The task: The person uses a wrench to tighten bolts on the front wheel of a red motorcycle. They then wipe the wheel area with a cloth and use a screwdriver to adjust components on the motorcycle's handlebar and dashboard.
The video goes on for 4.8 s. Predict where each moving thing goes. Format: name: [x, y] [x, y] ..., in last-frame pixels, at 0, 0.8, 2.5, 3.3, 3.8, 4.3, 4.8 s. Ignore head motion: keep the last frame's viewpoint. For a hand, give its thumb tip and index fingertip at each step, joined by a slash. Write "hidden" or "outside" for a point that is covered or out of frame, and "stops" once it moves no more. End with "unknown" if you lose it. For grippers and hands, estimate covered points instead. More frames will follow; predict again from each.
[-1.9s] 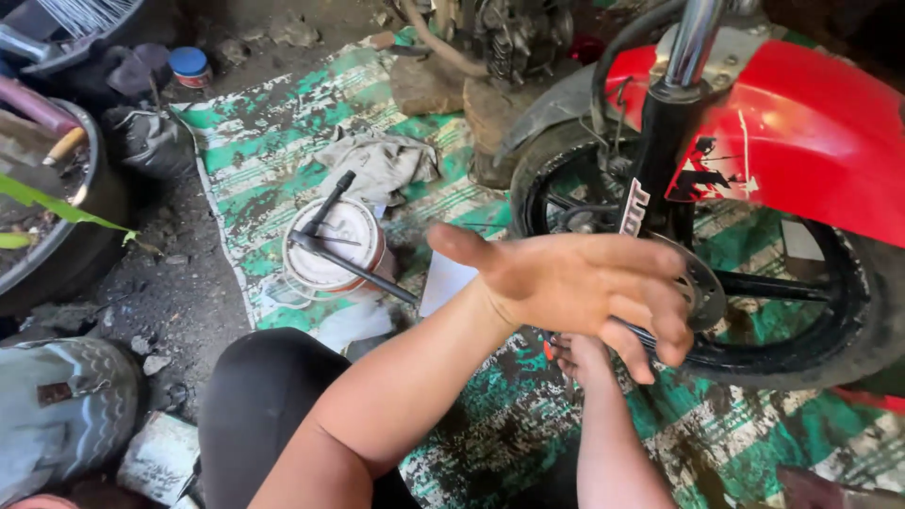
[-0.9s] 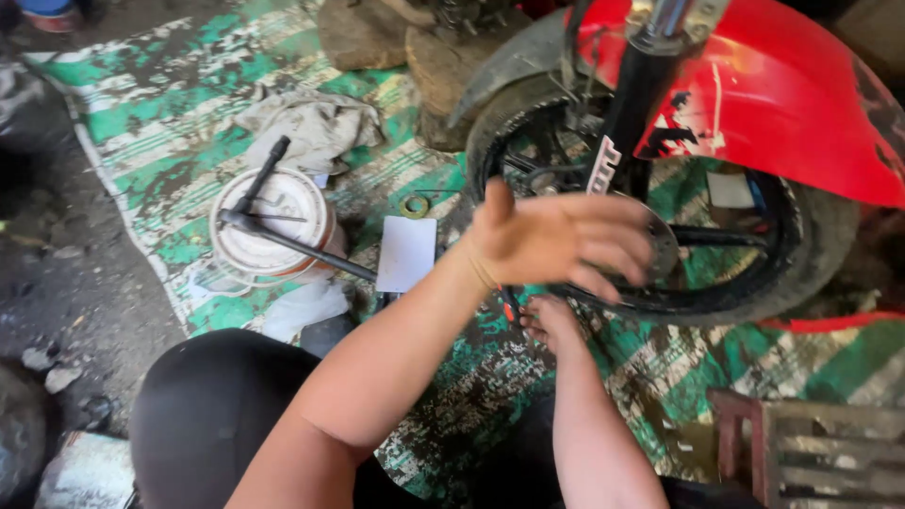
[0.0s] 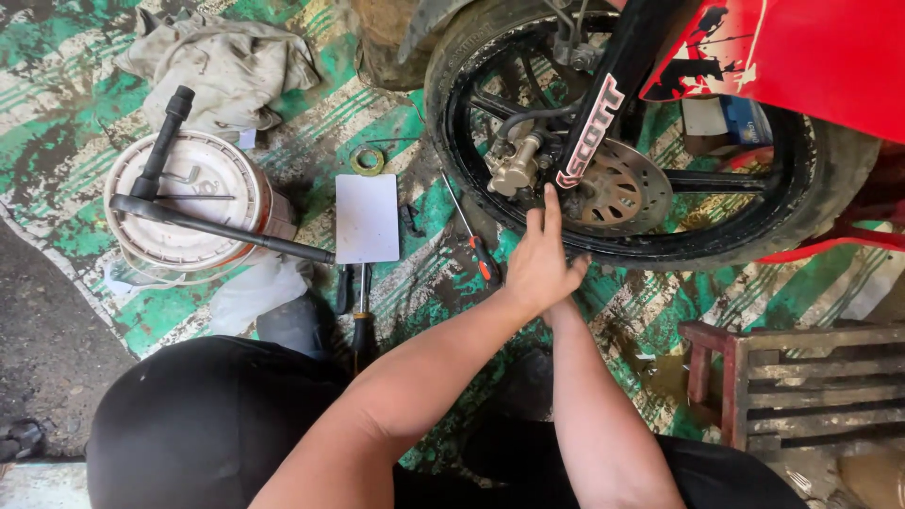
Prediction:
left hand: [584, 261]/[547, 189] [491, 185]/[562, 243] [471, 278]/[440, 254] [471, 231]/[457, 196] unknown
right hand: [525, 273]/[524, 272] [501, 260]/[507, 255] [492, 275]/[491, 261] [496, 256]/[486, 251] [494, 258]/[483, 247] stops

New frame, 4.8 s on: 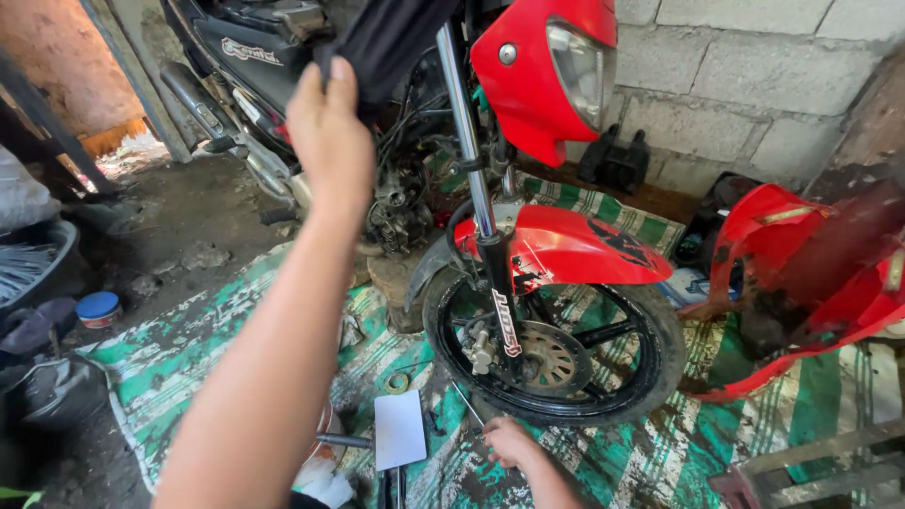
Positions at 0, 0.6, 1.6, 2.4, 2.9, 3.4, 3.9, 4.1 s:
dark cloth: [389, 42] [486, 130] [455, 444] [553, 381] [548, 388] [572, 433] [547, 358] [523, 375]
left hand: [340, 67]/[356, 83] [485, 213]/[485, 228] [410, 435]/[401, 443] [486, 450]/[488, 438] [469, 443]/[469, 432] [469, 436]/[470, 422] [505, 417]/[504, 374] [499, 378]/[508, 370]
right hand: [491, 443]/[483, 433] [485, 344]/[474, 339] [461, 432]/[481, 435] [538, 394]/[552, 375] [535, 388]/[555, 391] [561, 433]/[577, 434] [554, 335]/[573, 328] [531, 369]/[541, 351]

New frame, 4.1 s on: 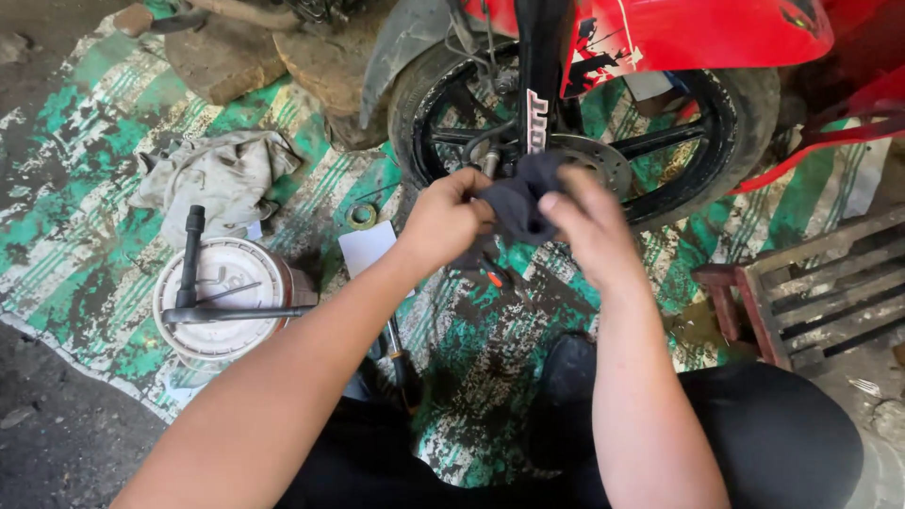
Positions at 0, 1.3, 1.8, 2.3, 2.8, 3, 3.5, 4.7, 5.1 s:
dark cloth: [520, 201] [501, 214] [487, 227] [493, 229] [488, 235] [498, 225] [509, 233] [499, 214] [526, 256]
left hand: [491, 211]/[500, 197] [464, 259]/[444, 248] [446, 266]/[437, 252] [449, 265]/[439, 250] [434, 263]/[426, 248] [434, 267]/[425, 253] [416, 257]/[410, 243] [405, 244]/[402, 228] [439, 244]/[437, 227]
right hand: [541, 197]/[548, 168] [527, 203]/[541, 212] [519, 210]/[524, 216] [526, 221]/[528, 217] [526, 220]/[532, 223] [514, 201]/[526, 206] [520, 222]/[532, 224] [543, 201]/[532, 193] [574, 251]/[567, 243]

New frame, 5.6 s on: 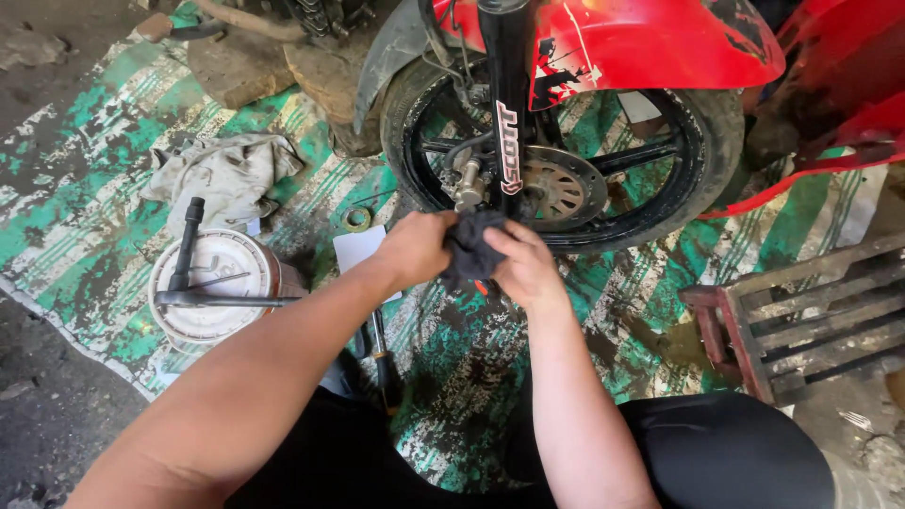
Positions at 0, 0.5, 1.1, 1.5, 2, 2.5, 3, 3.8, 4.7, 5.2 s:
orange and black screwdriver: [481, 287] [481, 287] [481, 287] [481, 287] [481, 287] [481, 287] [481, 287] [481, 287] [481, 287] [317, 240]
dark cloth: [474, 246] [484, 241] [510, 242] [525, 234] [503, 234] [481, 242] [476, 241] [212, 218] [122, 267] [122, 267]
left hand: [448, 251]/[460, 228] [435, 231]/[435, 204] [405, 232]/[408, 219] [406, 239]/[403, 223] [444, 218]/[434, 182] [503, 121]/[457, 90] [459, 159]/[434, 110] [221, 229]/[198, 183] [250, 291]/[236, 226] [119, 269]/[94, 287]
right hand: [494, 228]/[487, 213] [514, 248]/[508, 248] [518, 239]/[511, 241] [542, 225]/[530, 227] [512, 224]/[502, 217] [488, 232]/[482, 237] [496, 230]/[493, 231] [247, 194]/[258, 197] [471, 287]/[489, 279] [475, 285]/[492, 279]

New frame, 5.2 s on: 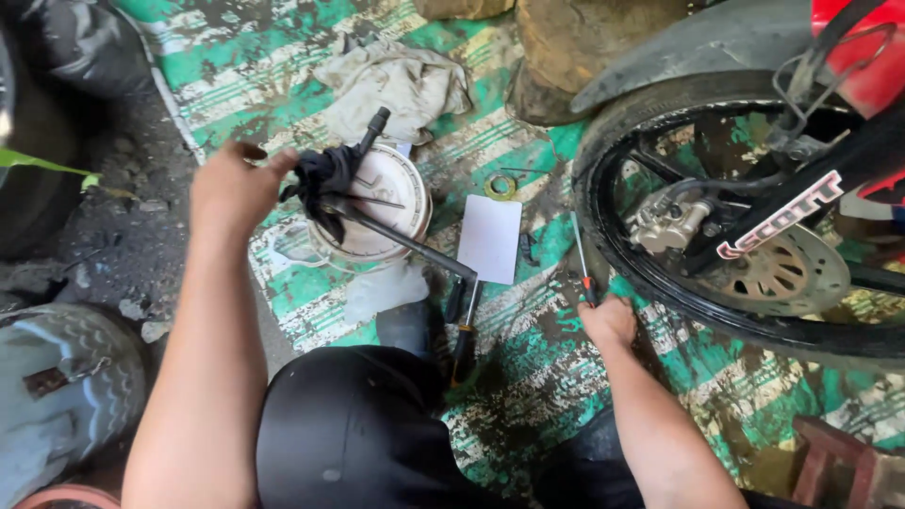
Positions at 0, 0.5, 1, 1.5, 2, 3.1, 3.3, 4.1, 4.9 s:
orange and black screwdriver: [585, 277] [555, 228] [649, 185] [727, 88] [670, 71] hidden hidden hidden hidden
dark cloth: [324, 181] [329, 207] [447, 261] [720, 308] [815, 279] hidden hidden hidden hidden
left hand: [297, 160]/[266, 164] [329, 167]/[310, 173] [446, 80]/[447, 107] [729, 159]/[696, 179] [636, 206]/[599, 218] unknown
right hand: [582, 305]/[599, 306] [573, 258]/[574, 260] [656, 229]/[655, 231] [694, 174]/[688, 158] [721, 243]/[715, 156] unknown

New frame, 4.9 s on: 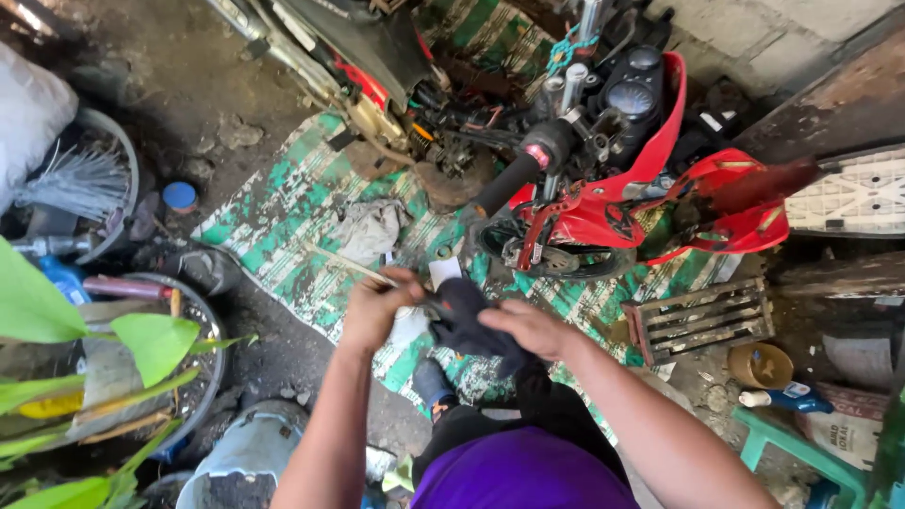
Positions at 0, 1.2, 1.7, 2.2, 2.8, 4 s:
orange and black screwdriver: [410, 293] [425, 300] [410, 269] [346, 260] [223, 177] outside
dark cloth: [474, 322] [450, 344] [396, 280] [343, 250] [391, 82] [374, 281]
left hand: [422, 293]/[413, 277] [439, 312]/[438, 281] [430, 322]/[402, 312] [360, 318]/[360, 305] [219, 195]/[238, 191] [315, 114]/[295, 94]
right hand: [477, 320]/[479, 319] [425, 358]/[430, 321] [406, 292]/[401, 273] [354, 251]/[336, 236] [386, 71]/[399, 58] [368, 298]/[384, 271]

